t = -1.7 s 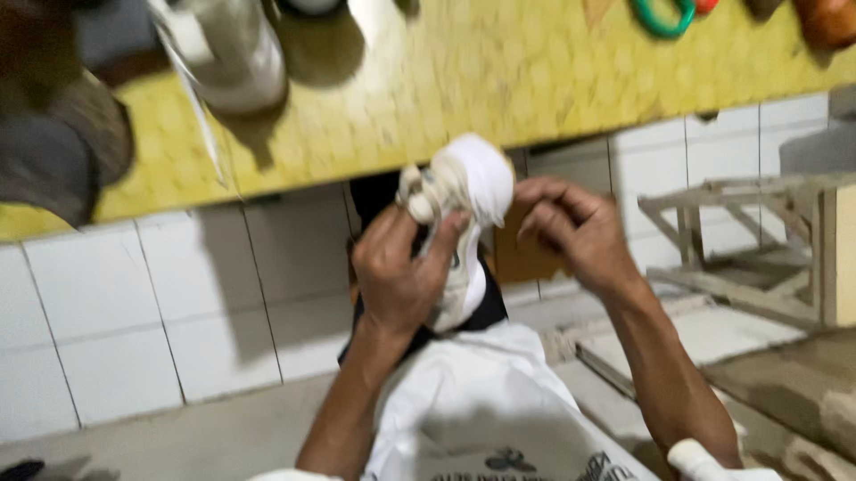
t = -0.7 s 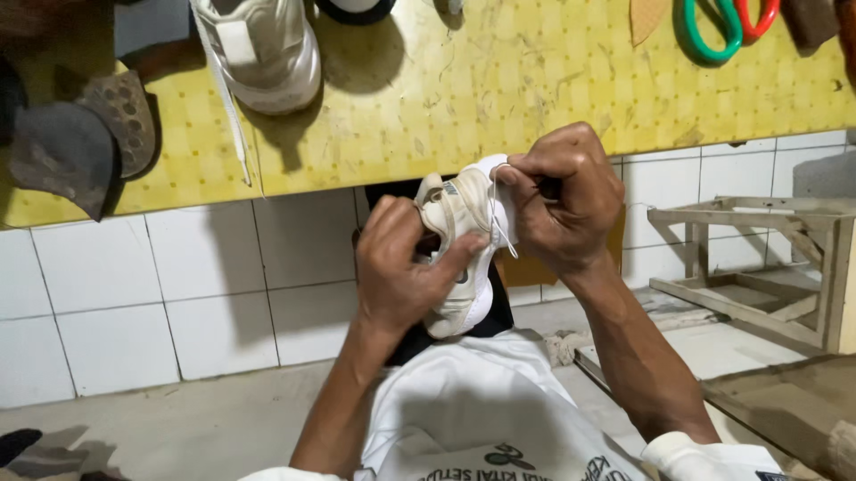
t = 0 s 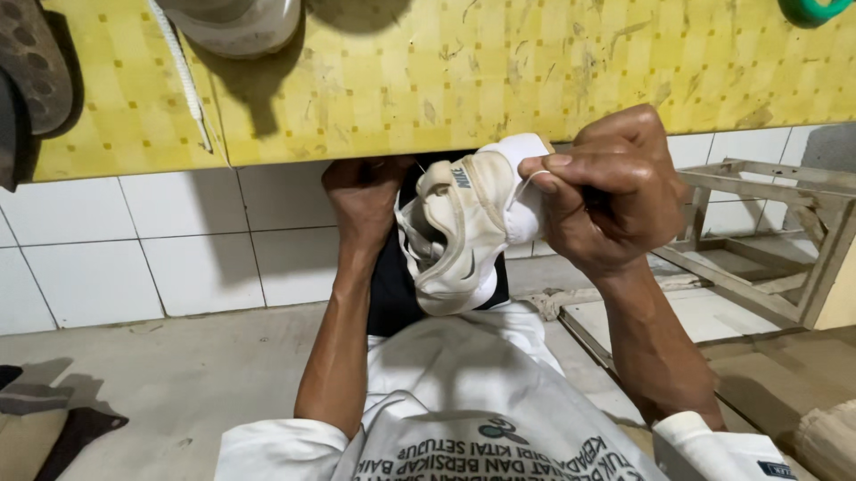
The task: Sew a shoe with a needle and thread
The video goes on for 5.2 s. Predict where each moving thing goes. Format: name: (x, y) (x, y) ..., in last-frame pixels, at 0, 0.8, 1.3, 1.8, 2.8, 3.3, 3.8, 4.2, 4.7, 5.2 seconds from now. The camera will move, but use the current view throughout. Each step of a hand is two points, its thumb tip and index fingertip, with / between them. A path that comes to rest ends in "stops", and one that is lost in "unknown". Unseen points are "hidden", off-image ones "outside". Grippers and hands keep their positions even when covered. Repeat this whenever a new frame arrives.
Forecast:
white and beige sneaker: (468, 220) (476, 255) (446, 237) (468, 213) (464, 215) (467, 217) (467, 217) (466, 217) (476, 224) (469, 227)
sewing awl with hooked needle: (598, 189) (608, 191) (557, 211) (662, 185) (539, 244) (541, 244) (540, 243) (538, 240) (561, 249) (560, 245)
white sewing thread: (524, 183) (539, 184) (495, 193) (520, 205) (510, 237) (512, 235) (512, 234) (512, 231) (536, 236) (526, 234)
left hand: (413, 160)/(400, 159) (397, 265)/(397, 249) (464, 276)/(449, 263) (481, 258)/(466, 263) (478, 259)/(475, 250) (481, 259)/(476, 252) (481, 263)/(479, 248) (480, 262)/(474, 256) (509, 280)/(505, 251) (501, 276)/(490, 281)
right hand: (542, 183)/(562, 179) (565, 174)/(580, 169) (513, 194)/(526, 184) (640, 197)/(663, 162) (549, 275)/(530, 240) (556, 273)/(533, 240) (545, 273)/(531, 240) (551, 267)/(533, 238) (566, 277)/(554, 253) (553, 262)/(550, 247)

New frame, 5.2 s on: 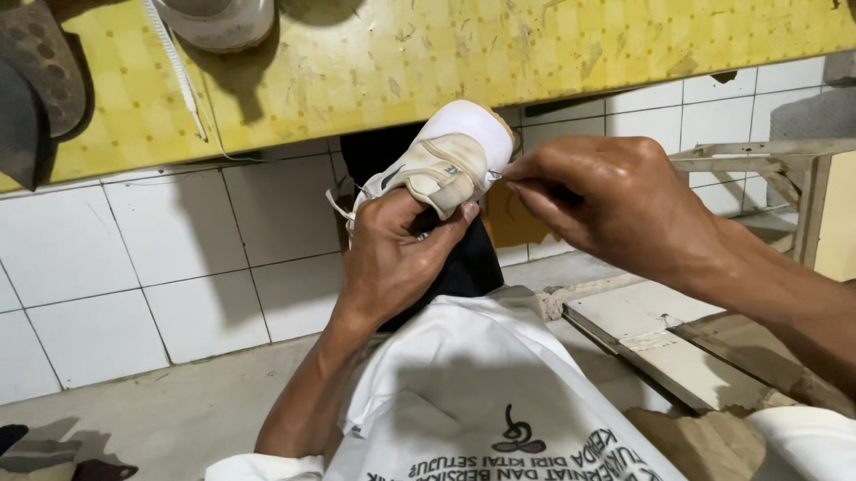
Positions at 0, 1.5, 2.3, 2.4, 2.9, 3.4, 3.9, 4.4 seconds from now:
white and beige sneaker: (439, 170) (418, 182) (424, 172) (425, 170) (439, 153) (438, 153) (443, 149) (436, 155)
sewing awl with hooked needle: (524, 180) (523, 147) (521, 156) (522, 156) (553, 146) (552, 144) (546, 141) hidden
white sewing thread: (492, 175) (370, 225) (393, 208) (410, 204) (489, 183) (488, 184) (493, 176) hidden
left hand: (474, 212)/(464, 217) (343, 254)/(338, 258) (383, 223)/(396, 224) (409, 213)/(409, 204) (427, 178)/(443, 192) (442, 189)/(442, 209) (451, 184)/(436, 210) (455, 189)/(452, 202)
right hand: (521, 198)/(516, 183) (493, 165)/(508, 155) (488, 176)/(499, 165) (491, 179)/(501, 167) (510, 170)/(517, 150) (510, 171)/(515, 152) (508, 173)/(516, 153) (510, 169)/(495, 90)

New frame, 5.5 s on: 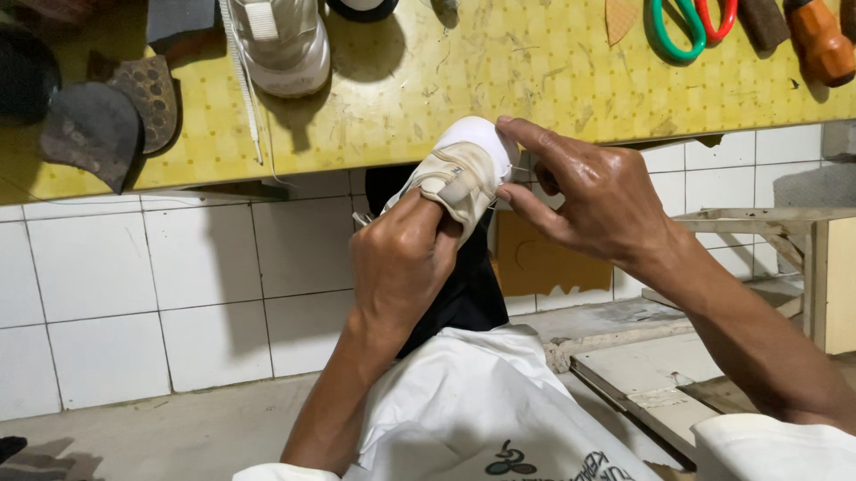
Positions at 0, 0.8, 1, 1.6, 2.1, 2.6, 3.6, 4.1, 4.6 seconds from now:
white and beige sneaker: (455, 176) (473, 191) (478, 189) (484, 186) (476, 191) (478, 183) (470, 190) stops
sewing awl with hooked needle: (528, 171) (564, 186) (566, 205) (614, 209) (594, 185) (578, 186) (561, 210) (555, 219) hidden
white sewing thread: (508, 174) (509, 187) (527, 193) (542, 190) (551, 182) (543, 180) (570, 219) (513, 198) (545, 191)
left hand: (449, 216)/(438, 232) (437, 224)/(440, 232) (443, 224)/(446, 236) (458, 216)/(458, 243) (468, 215)/(482, 243) (467, 204)/(479, 234) (444, 199)/(433, 232) (448, 200)/(448, 220) (452, 213)/(458, 218)
right hand: (502, 195)/(505, 132) (559, 203)/(529, 171) (543, 231)/(542, 179) (560, 220)/(573, 189) (575, 187)/(582, 200) (541, 199)/(543, 190) (729, 274)/(723, 288) (553, 216)/(540, 210) (579, 207)/(583, 195)

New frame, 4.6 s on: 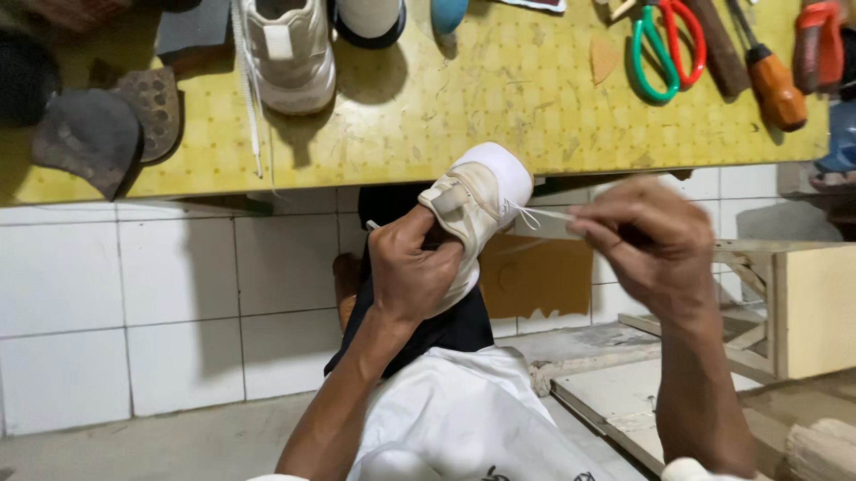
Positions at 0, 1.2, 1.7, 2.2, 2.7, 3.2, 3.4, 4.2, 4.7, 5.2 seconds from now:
white and beige sneaker: (471, 211) (467, 218) (463, 201) (462, 204) (460, 196) (440, 265) (428, 281) (437, 220) stops
sewing awl with hooked needle: hidden hidden (553, 165) (547, 160) hidden hidden hidden (560, 223) (567, 231) (523, 247)
white sewing thread: (538, 214) (543, 166) (505, 150) (512, 160) (505, 179) (487, 199) (474, 227) (496, 208) (493, 219) (480, 231)
left hand: (448, 231)/(454, 237) (385, 211)/(404, 198) (342, 238)/(348, 242) (442, 227)/(437, 230) (437, 196)/(430, 223) (367, 241)/(320, 238) (424, 308)/(410, 290) (449, 234)/(439, 238) (448, 241)/(445, 243) (451, 251)/(428, 272)
right hand: (569, 230)/(573, 219) (557, 149)/(563, 153) (525, 149)/(537, 151) (519, 145)/(526, 151) (512, 156)/(524, 166) (504, 194)/(509, 190) (489, 224)/(495, 218) (524, 209)/(528, 206) (533, 224)/(534, 220) (513, 277)/(501, 231)

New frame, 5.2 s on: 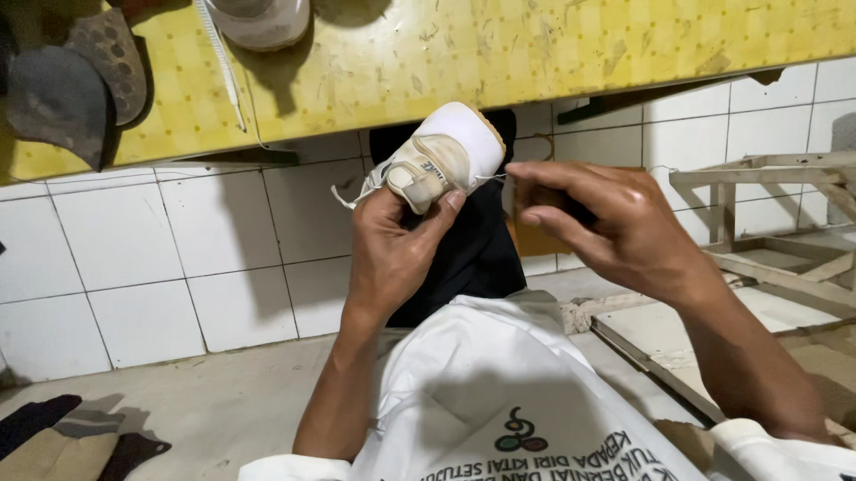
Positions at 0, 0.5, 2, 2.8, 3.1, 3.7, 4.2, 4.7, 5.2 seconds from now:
white and beige sneaker: (439, 163) (436, 165) (430, 167) (416, 225) (422, 226) (424, 248) (430, 239) (425, 247) (436, 236)
sewing awl with hooked needle: (542, 192) (519, 187) (517, 179) (487, 236) (487, 226) (497, 235) (494, 242) (500, 238) (502, 240)
white sewing thread: (490, 176) (479, 176) (492, 175) hidden hidden (394, 247) (393, 251) (393, 255) hidden
left hand: (458, 202)/(432, 228) (457, 203)/(440, 219) (470, 205)/(462, 211) (440, 265)/(434, 256) (450, 266)/(418, 261) (357, 258)/(357, 263) (412, 251)/(415, 249) (356, 269)/(363, 273) (423, 261)/(426, 264)
right hand: (530, 228)/(514, 175) (513, 209)/(494, 174) (533, 189)/(529, 186) (473, 248)/(481, 240) (466, 235)/(469, 224) (477, 245)/(476, 235) (475, 249)/(473, 240) (479, 250)/(476, 239) (483, 257)/(478, 242)

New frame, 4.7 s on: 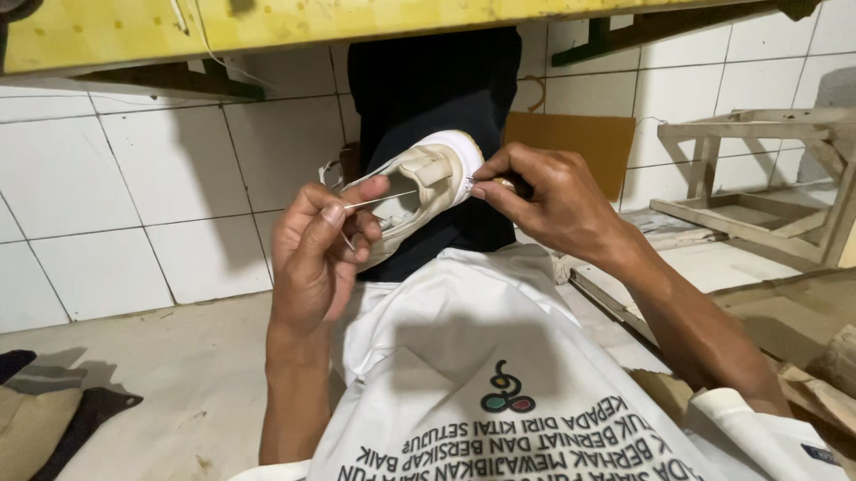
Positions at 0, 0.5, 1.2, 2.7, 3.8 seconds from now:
white and beige sneaker: (417, 191) (430, 179) (418, 186) (411, 187) (427, 167)
sewing awl with hooked needle: (503, 183) (505, 186) (504, 184) (495, 174) (529, 164)
white sewing thread: (381, 199) hidden hidden (485, 176) (484, 166)
left hand: (338, 214)/(347, 220) (415, 208)/(418, 211) (445, 188)/(439, 211) (441, 199)/(430, 216) (405, 170)/(396, 199)
right hand: (478, 196)/(476, 184) (483, 205)/(478, 187) (478, 201)/(478, 184) (482, 189)/(470, 143) (523, 177)/(499, 151)

